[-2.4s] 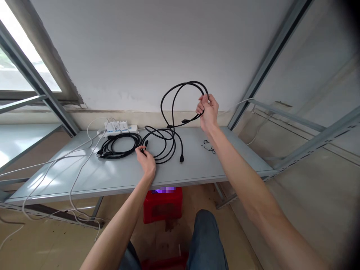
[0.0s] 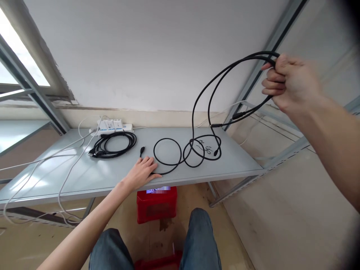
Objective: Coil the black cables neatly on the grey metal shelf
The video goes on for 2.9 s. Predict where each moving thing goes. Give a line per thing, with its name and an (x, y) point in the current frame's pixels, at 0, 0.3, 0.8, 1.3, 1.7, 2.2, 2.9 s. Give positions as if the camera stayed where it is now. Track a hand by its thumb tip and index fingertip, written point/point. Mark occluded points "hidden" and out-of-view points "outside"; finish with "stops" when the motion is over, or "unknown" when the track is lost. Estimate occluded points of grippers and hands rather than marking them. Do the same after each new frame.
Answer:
tangled black cables: (202, 126) (198, 127) (193, 123) (171, 133) (165, 135) (136, 136) (151, 147)
left hand: (161, 174)/(154, 172) (157, 174)/(152, 175) (150, 168)/(156, 162) (166, 153)/(165, 151) (143, 125)/(145, 134) (26, 45)/(38, 59) (132, 123)/(132, 130)
right hand: (275, 56)/(267, 70) (263, 58)/(256, 71) (254, 44)/(247, 60) (192, 54)/(198, 73) (182, 79)/(185, 91) (183, 117)/(183, 118) (175, 125)/(177, 131)

